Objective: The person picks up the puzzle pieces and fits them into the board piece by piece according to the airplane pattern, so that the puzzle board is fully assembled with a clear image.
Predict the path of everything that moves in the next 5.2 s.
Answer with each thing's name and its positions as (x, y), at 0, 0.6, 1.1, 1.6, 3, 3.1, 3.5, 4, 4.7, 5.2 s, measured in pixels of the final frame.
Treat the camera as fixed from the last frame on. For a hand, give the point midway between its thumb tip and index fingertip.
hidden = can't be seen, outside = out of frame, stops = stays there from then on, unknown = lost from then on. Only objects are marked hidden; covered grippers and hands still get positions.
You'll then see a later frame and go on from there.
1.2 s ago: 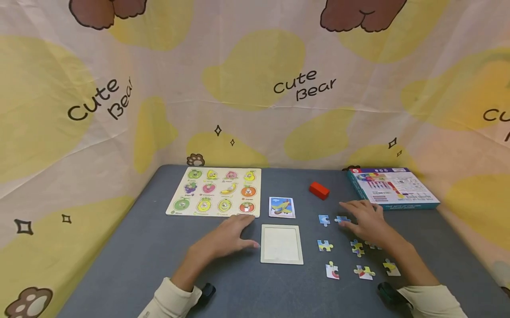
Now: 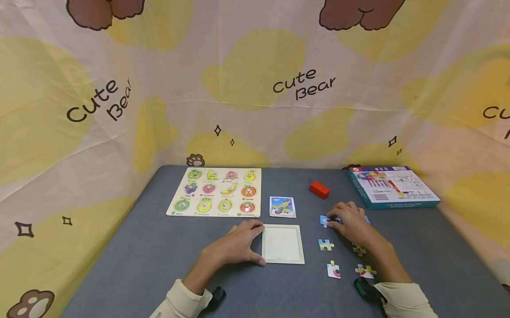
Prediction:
blue sky corner puzzle piece: (324, 221) (325, 220) (316, 218) (285, 229) (271, 231) stops
right hand: (324, 222) (326, 224) (317, 221) (286, 230) (272, 233) (272, 234) (295, 223) (329, 217) (343, 222) (343, 222)

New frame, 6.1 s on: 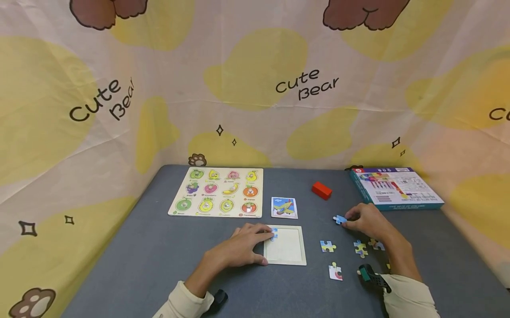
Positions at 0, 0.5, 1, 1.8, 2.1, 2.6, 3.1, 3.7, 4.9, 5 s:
blue sky edge puzzle piece: (340, 220) (319, 217) (296, 227) (282, 234) stops
right hand: (341, 224) (319, 222) (297, 232) (283, 237) (282, 236) (281, 237) (282, 235) (290, 229) (363, 225) (365, 225)

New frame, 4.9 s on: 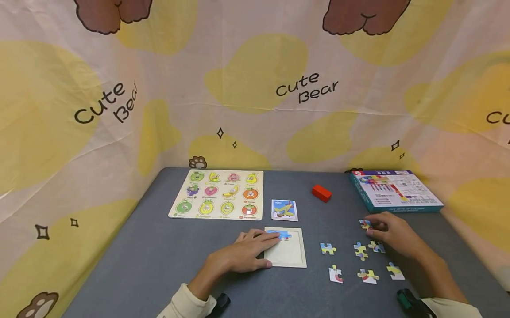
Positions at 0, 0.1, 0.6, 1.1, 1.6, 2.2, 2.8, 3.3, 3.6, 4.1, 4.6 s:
airplane tail corner puzzle piece: (365, 224) (365, 224) (366, 224) (365, 225) (366, 225) (356, 227) (320, 232) (297, 235) stops
right hand: (363, 227) (365, 227) (367, 226) (366, 226) (366, 228) (356, 230) (321, 235) (299, 237) (295, 237) stops

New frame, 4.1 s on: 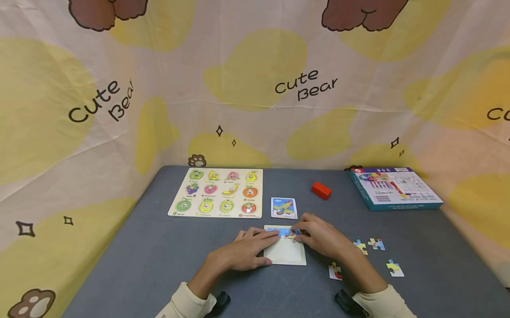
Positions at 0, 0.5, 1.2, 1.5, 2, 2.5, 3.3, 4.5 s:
blue and yellow edge puzzle piece: (328, 246) (328, 246) (328, 246) (328, 246) (328, 246) (327, 246) (327, 247) (302, 246)
right hand: (291, 236) (291, 236) (292, 236) (295, 235) (320, 248) (326, 252) (325, 252) (301, 248)

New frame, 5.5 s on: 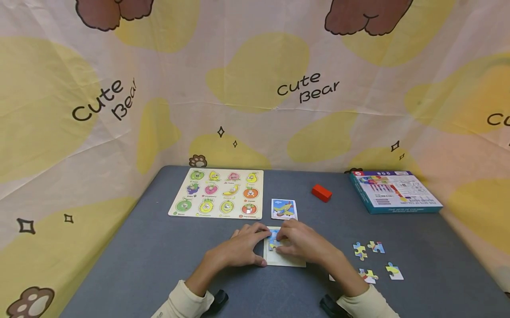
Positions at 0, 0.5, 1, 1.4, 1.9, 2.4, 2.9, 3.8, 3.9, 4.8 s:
right hand: (275, 247) (273, 248) (272, 247) (272, 247) (274, 247) (273, 246) (276, 247) (327, 252) (333, 253) (360, 254)

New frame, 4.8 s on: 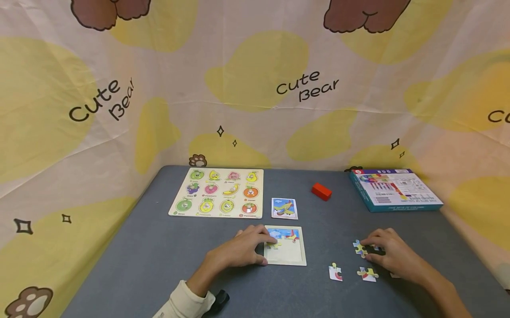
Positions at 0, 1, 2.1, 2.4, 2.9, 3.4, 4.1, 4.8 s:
yellow airplane body puzzle piece: (360, 248) (361, 248) (316, 241) (304, 243) (290, 245) (283, 245) stops
right hand: (360, 253) (360, 254) (315, 247) (305, 247) (291, 247) (284, 247) stops

